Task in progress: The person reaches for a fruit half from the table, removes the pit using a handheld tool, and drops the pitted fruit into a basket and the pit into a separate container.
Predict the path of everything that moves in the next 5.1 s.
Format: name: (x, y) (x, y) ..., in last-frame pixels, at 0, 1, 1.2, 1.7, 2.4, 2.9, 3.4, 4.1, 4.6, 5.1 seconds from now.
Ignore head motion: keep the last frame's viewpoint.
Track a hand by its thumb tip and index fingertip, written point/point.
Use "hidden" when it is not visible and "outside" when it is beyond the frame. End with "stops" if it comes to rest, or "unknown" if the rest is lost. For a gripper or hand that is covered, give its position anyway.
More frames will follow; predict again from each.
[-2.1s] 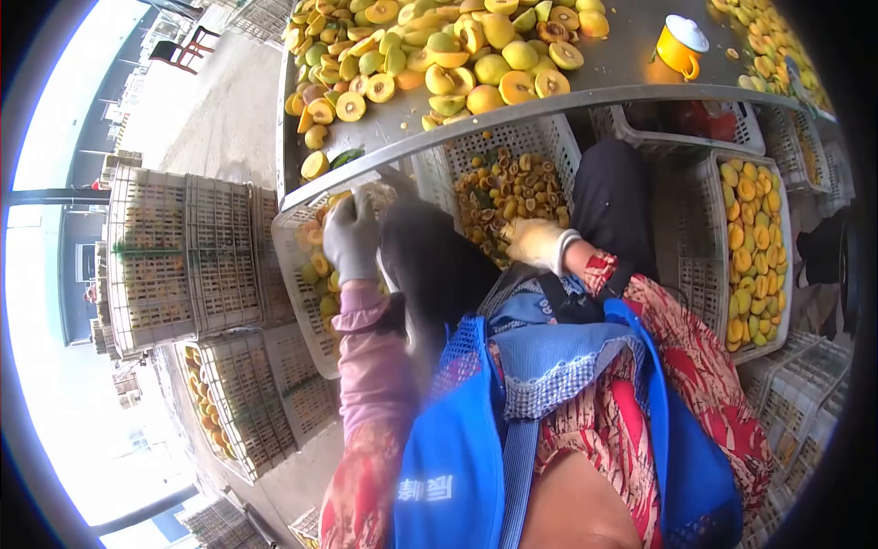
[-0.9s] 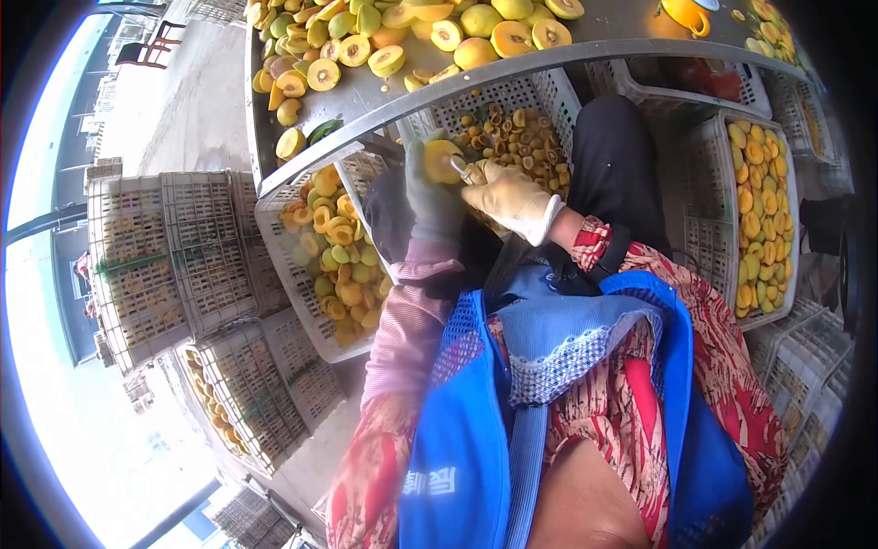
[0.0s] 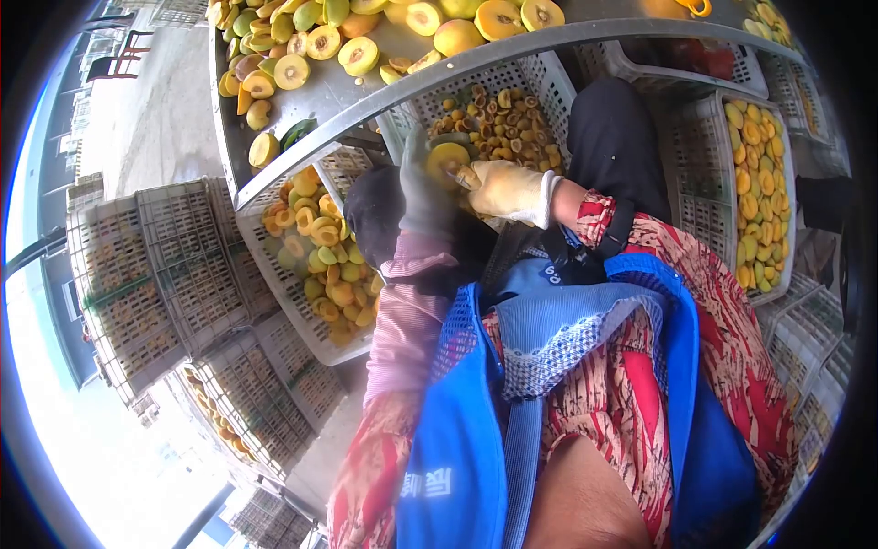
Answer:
metal pitting tool: (464, 176) (466, 185) (464, 194) (472, 189) (494, 176) (469, 180) (479, 81) (446, 163) (457, 169) (468, 177)
yellow peach half: (358, 56) (358, 56) (358, 56) (358, 56) (358, 56) (358, 56) (419, 88) (428, 166) (439, 164) (451, 169)
left hand: (414, 137)/(432, 129) (444, 133)/(464, 139) (449, 139)/(465, 143) (446, 141)/(466, 143) (444, 146)/(422, 131) (302, 112)/(274, 108) (420, 118)/(419, 50) (400, 149)/(423, 134) (411, 142)/(429, 132) (429, 145)/(446, 142)
right hand: (462, 189)/(474, 188) (466, 210)/(481, 211) (466, 212)/(480, 215) (469, 207)/(485, 222) (492, 185)/(503, 176) (472, 197)/(481, 179) (465, 111)/(458, 105) (454, 191)/(467, 174) (462, 186)/(476, 173) (476, 192)/(482, 183)

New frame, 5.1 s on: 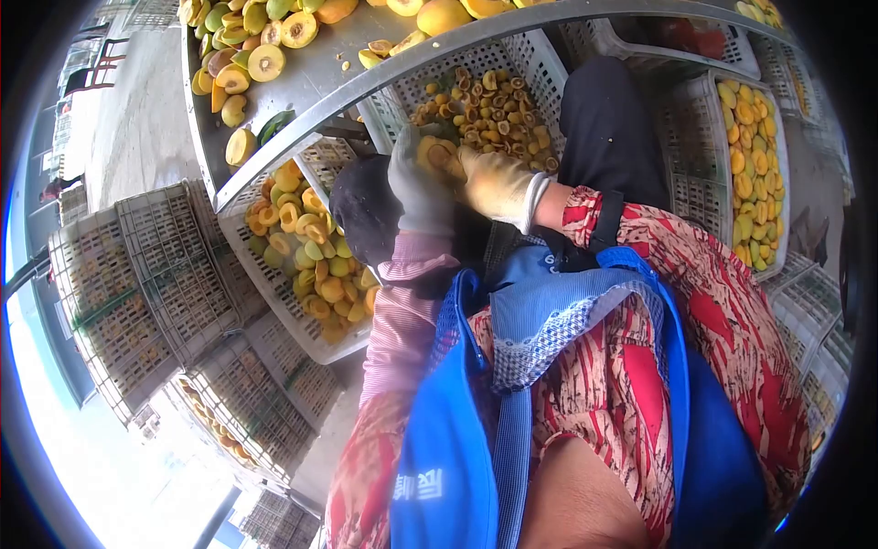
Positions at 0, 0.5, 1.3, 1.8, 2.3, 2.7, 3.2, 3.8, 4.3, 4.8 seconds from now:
metal pitting tool: (456, 163) (449, 151) (441, 146) (448, 157) (443, 169) (445, 181) (447, 163) (477, 151) (466, 139) (463, 114)
yellow peach half: (438, 156) (432, 143) (419, 143) (416, 155) (428, 153) (430, 164) (430, 151) (403, 158) hidden hidden
left hand: (413, 132)/(430, 128) (403, 122)/(421, 117) (400, 127)/(413, 115) (427, 137)/(421, 127) (411, 127)/(434, 126) (428, 137)/(433, 129) (426, 133)/(429, 123) (425, 142)/(402, 126) (294, 80)/(259, 62) outside
right hand: (464, 179)/(470, 169) (445, 166)/(460, 152) (443, 167)/(452, 153) (448, 183)/(434, 157) (442, 194)/(453, 205) (442, 208)/(454, 213) (455, 176)/(467, 169) (479, 172)/(479, 141) (463, 158)/(468, 145) (468, 148)/(472, 137)

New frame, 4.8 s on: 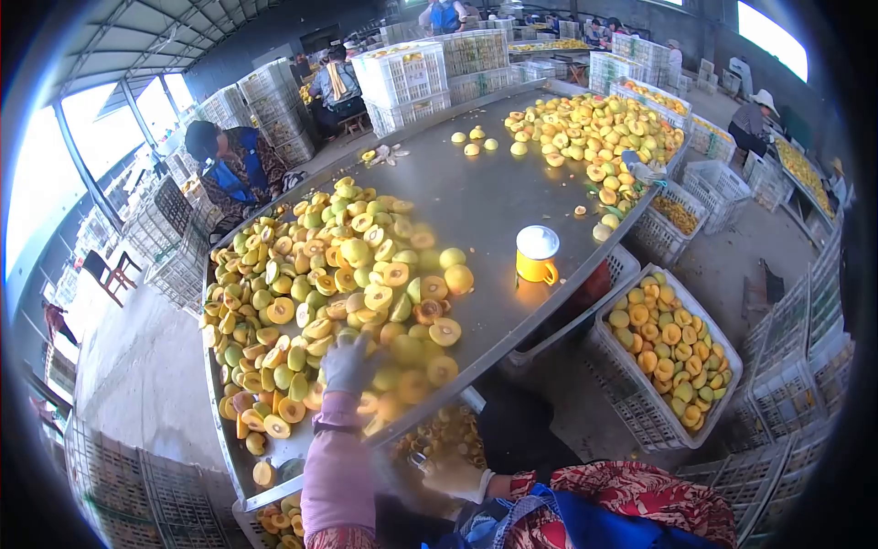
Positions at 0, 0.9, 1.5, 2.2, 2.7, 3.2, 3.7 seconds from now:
metal pitting tool: (420, 463) (420, 466) (423, 472) (407, 477) (411, 484) (417, 486) (420, 483)
left hand: (381, 357)/(365, 334) (394, 479)/(386, 467) (383, 477)/(385, 463) (387, 472)/(383, 463) (358, 479)/(383, 463) (378, 474)/(378, 463) (380, 469)/(381, 461)
right hand: (428, 483)/(429, 475) (414, 477)/(415, 472) (431, 491)/(425, 489) (412, 492)/(422, 479) (417, 501)/(419, 487) (421, 502)/(424, 489) (424, 495)/(432, 486)

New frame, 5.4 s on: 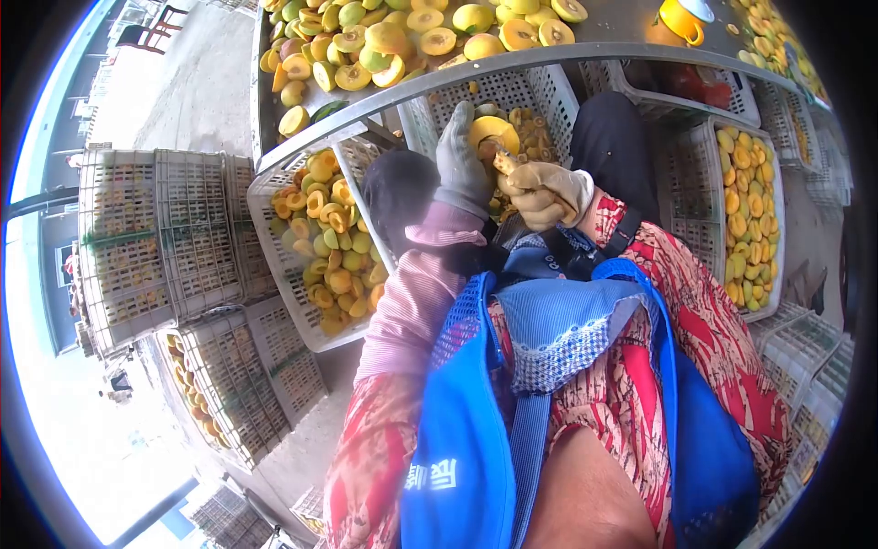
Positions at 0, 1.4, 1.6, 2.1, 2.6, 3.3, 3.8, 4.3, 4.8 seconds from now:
metal pitting tool: (502, 162) (494, 156) (490, 151) (507, 86) (497, 67) (473, 149) (480, 157) (490, 162) (493, 167)
orange peach half: (438, 41) (438, 41) (429, 17) (443, 50) (462, 76) (456, 146) (468, 148) (476, 152) (481, 155)
left hand: (466, 112)/(486, 110) (400, 48)/(386, 34) (453, 22)/(415, 11) (443, 48)/(432, 35) (455, 64)/(452, 50) (426, 127)/(452, 122) (446, 121)/(453, 125) (471, 130)/(474, 123) (468, 123)/(490, 145)
right hand: (509, 183)/(533, 188) (492, 169)/(501, 160) (496, 170)/(502, 158) (503, 102)/(497, 103) (488, 84)/(484, 81) (479, 172)/(492, 162) (484, 176)/(490, 166) (499, 189)/(495, 184) (494, 181)/(506, 196)

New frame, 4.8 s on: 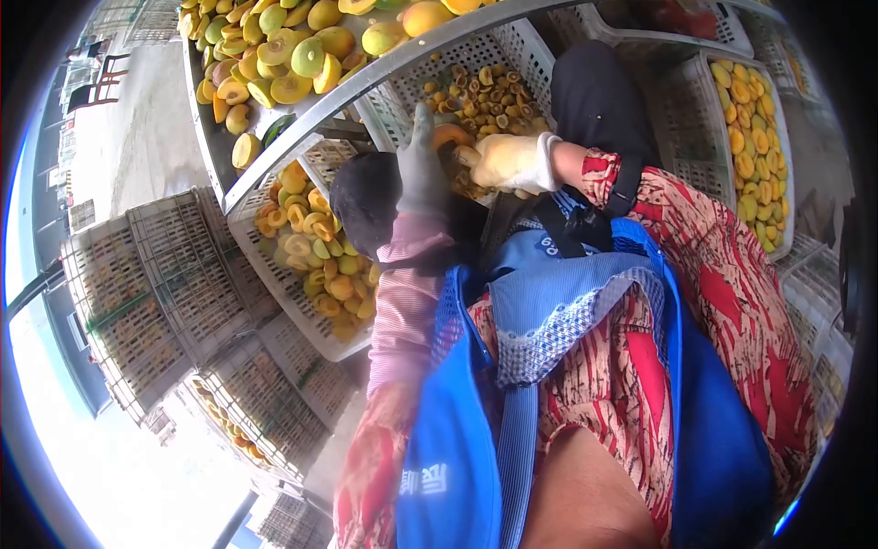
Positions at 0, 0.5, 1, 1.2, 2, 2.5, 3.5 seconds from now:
metal pitting tool: (465, 155) (471, 162) (462, 168) (459, 170) (480, 156) (435, 149) (468, 113)
orange peach half: (450, 140) (456, 145) (451, 149) (446, 151) (391, 140) (358, 186) (428, 139)
left hand: (425, 112)/(456, 130) (455, 120)/(450, 121) (434, 127)/(440, 125) (419, 131)/(438, 131) (337, 130)/(367, 114) (321, 174)/(337, 156) (409, 137)/(419, 122)
right hand: (469, 172)/(486, 183) (478, 186)/(495, 189) (470, 196)/(490, 201) (460, 185)/(481, 204) (490, 186)/(498, 183) (451, 178)/(455, 174) (475, 141)/(483, 109)

